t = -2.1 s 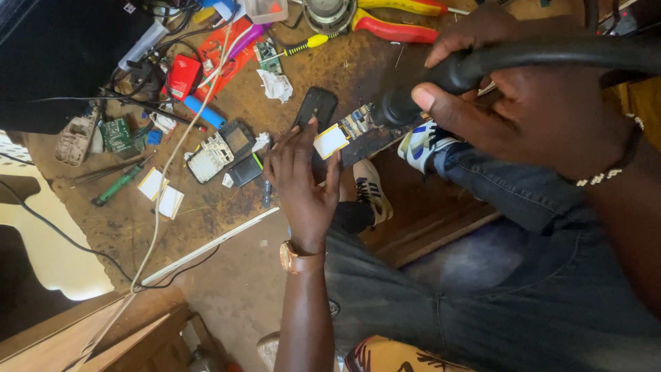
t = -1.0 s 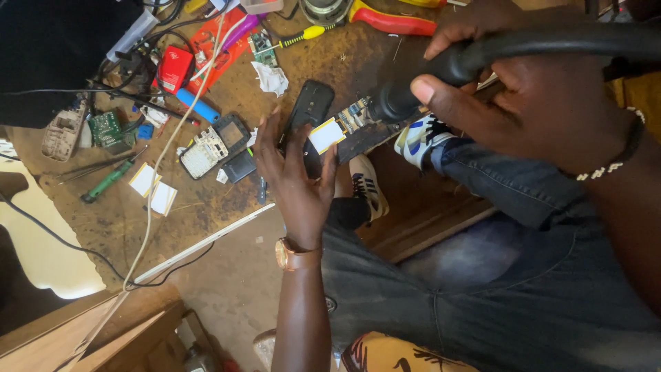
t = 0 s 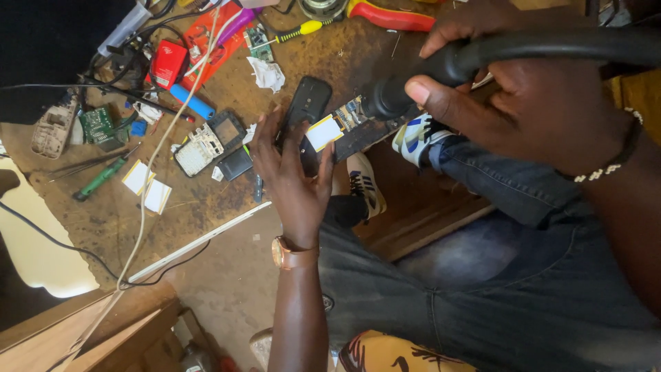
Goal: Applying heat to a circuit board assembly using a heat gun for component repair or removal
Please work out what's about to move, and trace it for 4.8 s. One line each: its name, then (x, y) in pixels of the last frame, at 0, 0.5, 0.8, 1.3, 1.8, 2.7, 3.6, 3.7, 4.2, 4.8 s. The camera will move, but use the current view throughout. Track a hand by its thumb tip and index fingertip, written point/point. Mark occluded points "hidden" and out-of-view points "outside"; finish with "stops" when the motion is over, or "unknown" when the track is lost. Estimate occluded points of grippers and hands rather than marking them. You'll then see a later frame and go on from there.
black heat gun with hose: (441, 72) (443, 68) (443, 67) (446, 62) stops
right hand: (417, 88)/(431, 52) (419, 84)/(434, 47) (418, 81)/(433, 45) (422, 81)/(441, 39) (427, 82)/(442, 40) (429, 80)/(446, 39) (430, 79)/(448, 39) (428, 78)/(446, 39) (428, 80)/(444, 39) (423, 76)/(442, 40)

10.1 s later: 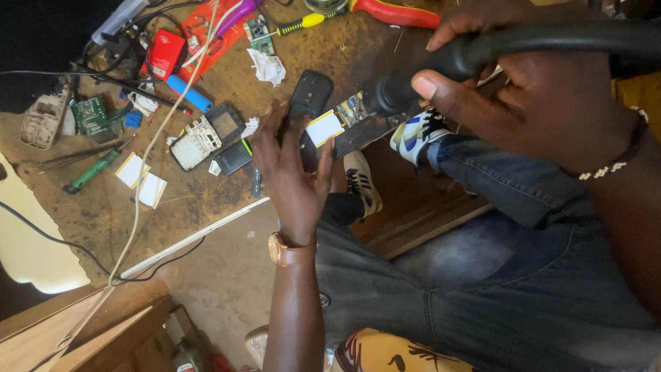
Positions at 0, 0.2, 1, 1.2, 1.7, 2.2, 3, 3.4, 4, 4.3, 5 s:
black heat gun with hose: (447, 64) (448, 66) (452, 64) (453, 62) (461, 55) (466, 49) (464, 48) (461, 49) (458, 53) (454, 56) (451, 61)
right hand: (423, 81)/(441, 46) (421, 83)/(442, 44) (429, 80)/(447, 41) (429, 78)/(450, 40) (436, 71)/(455, 36) (441, 62)/(460, 37) (438, 63)/(457, 33) (438, 63)/(452, 36) (433, 67)/(451, 35) (431, 70)/(450, 37) (426, 77)/(443, 46)

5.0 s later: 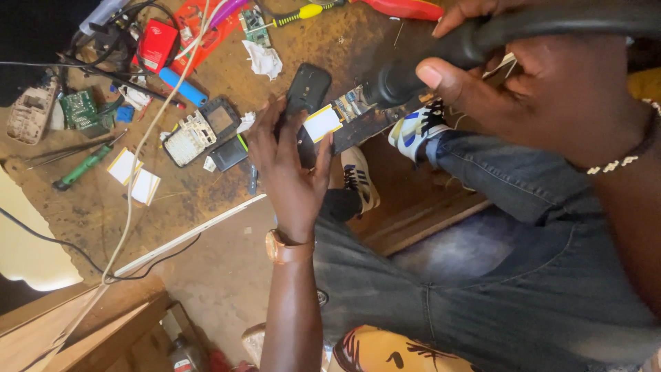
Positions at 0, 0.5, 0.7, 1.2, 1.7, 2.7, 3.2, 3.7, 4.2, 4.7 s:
black heat gun with hose: (453, 53) (454, 52) (454, 53) (456, 53) (456, 54) (464, 45) (468, 42) (468, 41) (465, 43) (460, 45)
right hand: (427, 70)/(445, 38) (429, 69)/(449, 32) (428, 68)/(447, 41) (429, 72)/(450, 34) (430, 72)/(450, 34) (441, 57)/(457, 27) (445, 54)/(460, 28) (449, 61)/(462, 22) (442, 64)/(460, 24) (437, 60)/(458, 26)

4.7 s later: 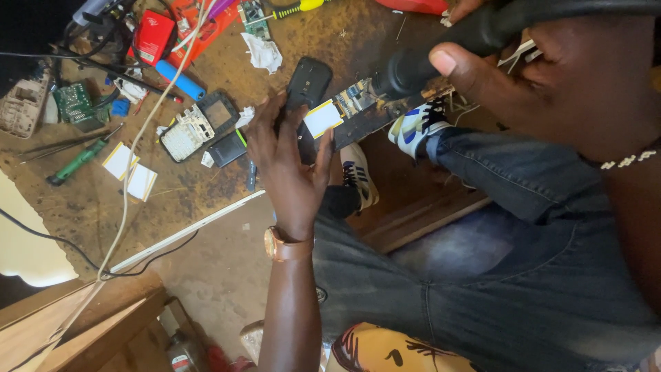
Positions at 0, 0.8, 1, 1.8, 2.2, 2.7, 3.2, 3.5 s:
right hand: (441, 53)/(463, 19) (440, 65)/(461, 19) (435, 65)/(456, 24) (435, 68)/(457, 23) (434, 69)/(456, 27) (435, 66)/(455, 31) (435, 65)/(459, 24) (440, 65)/(459, 24)

